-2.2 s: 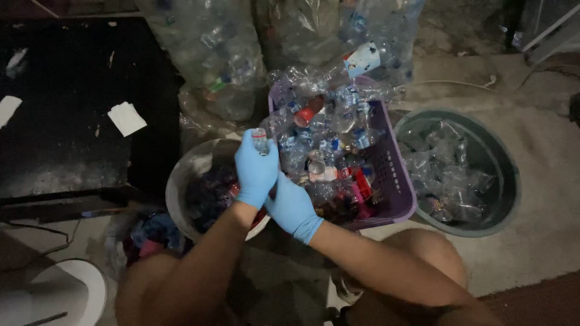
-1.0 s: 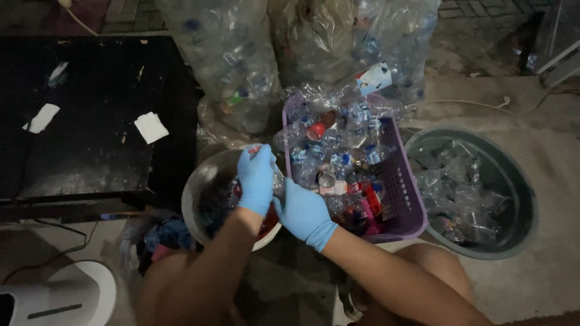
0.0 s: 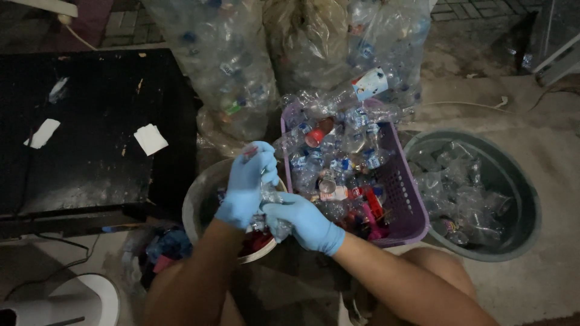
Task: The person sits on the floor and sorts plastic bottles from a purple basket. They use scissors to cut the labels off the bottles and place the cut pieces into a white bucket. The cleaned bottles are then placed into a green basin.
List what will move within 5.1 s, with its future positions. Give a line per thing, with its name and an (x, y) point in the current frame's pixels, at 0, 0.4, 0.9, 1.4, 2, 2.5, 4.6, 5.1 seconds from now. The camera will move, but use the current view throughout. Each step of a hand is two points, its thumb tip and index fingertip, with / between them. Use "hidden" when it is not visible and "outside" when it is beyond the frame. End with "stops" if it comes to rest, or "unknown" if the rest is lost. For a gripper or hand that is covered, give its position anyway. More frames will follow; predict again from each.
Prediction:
small clear plastic bottle with red neck ring: (267, 193) (279, 190) (275, 189) (283, 220) (272, 192) (278, 206) (473, 213) (466, 220)
left hand: (268, 154)/(265, 153) (285, 170)/(282, 165) (273, 158)/(265, 164) (265, 171)/(271, 165) (272, 157)/(274, 159) (273, 181)/(275, 187) unknown
right hand: (267, 207)/(267, 209) (279, 216)/(283, 203) (284, 206)/(287, 196) (279, 230)/(270, 241) (266, 208)/(272, 201) (278, 218)/(283, 218) (462, 221)/(457, 220) (465, 218)/(460, 220)

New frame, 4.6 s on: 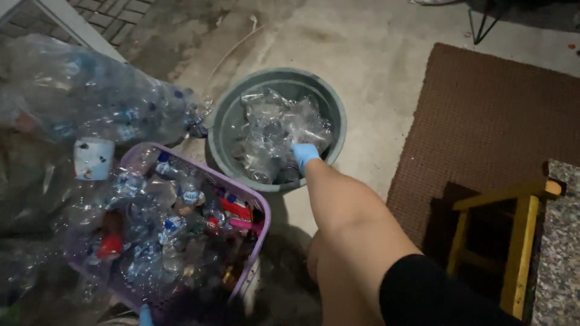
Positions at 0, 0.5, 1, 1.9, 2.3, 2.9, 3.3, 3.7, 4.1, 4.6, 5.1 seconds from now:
small clear plastic bottle with red neck ring: (295, 140) (293, 155) hidden hidden hidden hidden hidden hidden hidden hidden hidden
large clear plastic bottle with light blue label: (91, 186) (91, 186) (91, 186) (78, 183) (86, 179) (47, 202) (133, 260) (95, 315) outside outside outside
right hand: (296, 153)/(294, 155) (289, 156)/(291, 157) (258, 155)/(262, 150) (70, 194)/(23, 186) (61, 186)/(28, 179) (65, 238)/(56, 208) outside/(128, 300) outside outside outside outside/(155, 324)

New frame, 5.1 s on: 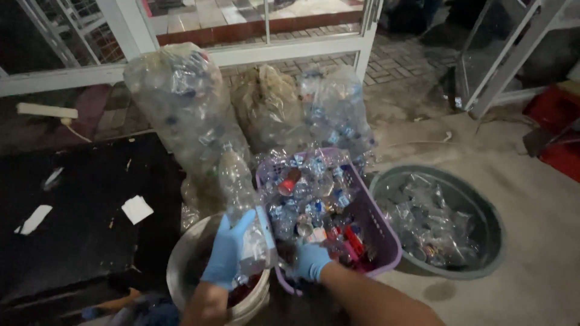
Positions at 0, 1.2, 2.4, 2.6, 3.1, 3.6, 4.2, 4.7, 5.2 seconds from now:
large clear plastic bottle with light blue label: (243, 208) (230, 203) (229, 201) (214, 186) (191, 181) (190, 177) (211, 188) (221, 203) (199, 191)
dark-handled scissors: (292, 269) (303, 229) (297, 223) (293, 219) (271, 248) (272, 255) (275, 254) (268, 261) (288, 242)
left hand: (248, 217)/(251, 207) (227, 210)/(233, 199) (222, 206)/(236, 196) (214, 193)/(216, 187) (185, 192)/(209, 180) (194, 194)/(195, 175) (202, 198)/(226, 185) (202, 201)/(223, 190) (178, 195)/(204, 185)
right hand: (287, 269)/(290, 250) (293, 237)/(286, 230) (297, 226)/(288, 215) (292, 227)/(287, 210) (281, 256)/(257, 248) (275, 263)/(254, 255) (271, 273)/(255, 260) (265, 291)/(250, 270) (283, 268)/(276, 242)

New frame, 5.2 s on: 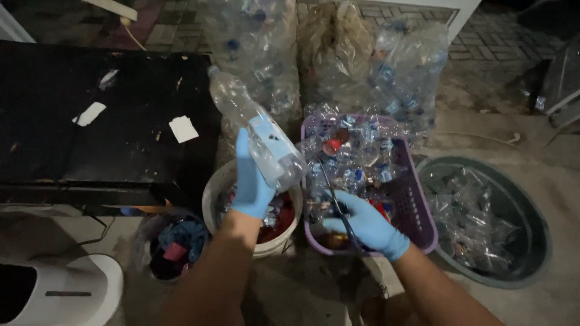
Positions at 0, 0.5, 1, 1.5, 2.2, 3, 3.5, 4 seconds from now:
large clear plastic bottle with light blue label: (258, 129) (266, 143) (267, 144) (274, 146) (297, 137) (329, 125) (332, 127) (336, 128)
dark-handled scissors: (339, 208) (324, 230) (320, 233) (316, 236) (322, 245) stops
left hand: (238, 128)/(263, 125) (254, 136)/(274, 138) (257, 134)/(275, 137) (264, 139)/(282, 142) (309, 151)/(302, 133) (321, 181)/(315, 175) (323, 185)/(316, 180) (334, 192)/(319, 180)
right hand: (325, 232)/(323, 204) (323, 242)/(326, 225) (317, 248)/(326, 233) (317, 250)/(321, 244) (328, 171)/(321, 172) (331, 169)/(328, 166) (327, 178)/(337, 166) (330, 175)/(343, 163)

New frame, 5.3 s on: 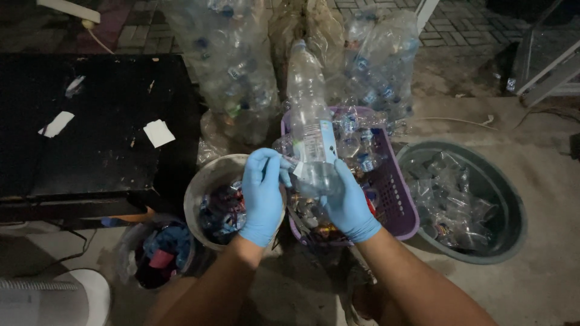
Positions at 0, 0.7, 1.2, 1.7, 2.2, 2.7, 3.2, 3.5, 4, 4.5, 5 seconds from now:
large clear plastic bottle with light blue label: (310, 122) (299, 136) (293, 135) (299, 118) (302, 119) (297, 124) (298, 121) (283, 124) (290, 118) (288, 114) (301, 114)
torn strip of plastic label: (292, 166) (295, 159) (287, 159) (294, 161) (291, 156) (284, 156) (280, 162) (276, 160) (268, 152) (281, 164) (258, 156)
left hand: (276, 154)/(276, 156) (306, 174)/(302, 171) (290, 162)/(286, 158) (301, 168)/(296, 165) (292, 159)/(290, 156) (286, 157)/(280, 153) (292, 161)/(289, 159) (285, 159)/(283, 156) (283, 153)/(270, 142) (296, 160)/(285, 149) (266, 158)/(268, 150)
right hand: (332, 150)/(322, 150) (321, 162)/(321, 143) (325, 164)/(319, 144) (307, 179)/(324, 141) (304, 175)/(324, 144) (321, 172)/(323, 146) (331, 164)/(325, 143) (328, 165)/(325, 141) (321, 169)/(321, 146) (309, 179)/(320, 146) (327, 170)/(332, 148)

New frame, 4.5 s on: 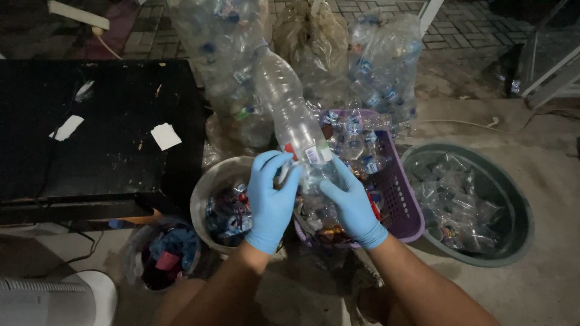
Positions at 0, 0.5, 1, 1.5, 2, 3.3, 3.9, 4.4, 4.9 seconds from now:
large clear plastic bottle with light blue label: (293, 120) (305, 120) (303, 133) (296, 137) (281, 131) (297, 139) (306, 134) (294, 126) (298, 123)
torn strip of plastic label: (285, 169) (262, 162) (240, 197) hidden hidden hidden hidden hidden hidden
left hand: (301, 165)/(290, 155) (271, 163)/(272, 155) (250, 203)/(240, 192) (235, 187)/(234, 183) (294, 174)/(290, 157) (311, 200)/(305, 159) (304, 202)/(306, 165) (315, 176)/(288, 156) (296, 173)/(290, 172)
right hand: (314, 184)/(323, 151) (331, 175)/(336, 153) (326, 171)/(332, 157) (319, 175)/(326, 160) (311, 184)/(315, 167) (340, 165)/(339, 167) (306, 191)/(309, 166) (304, 212)/(312, 147) (312, 207)/(331, 152)

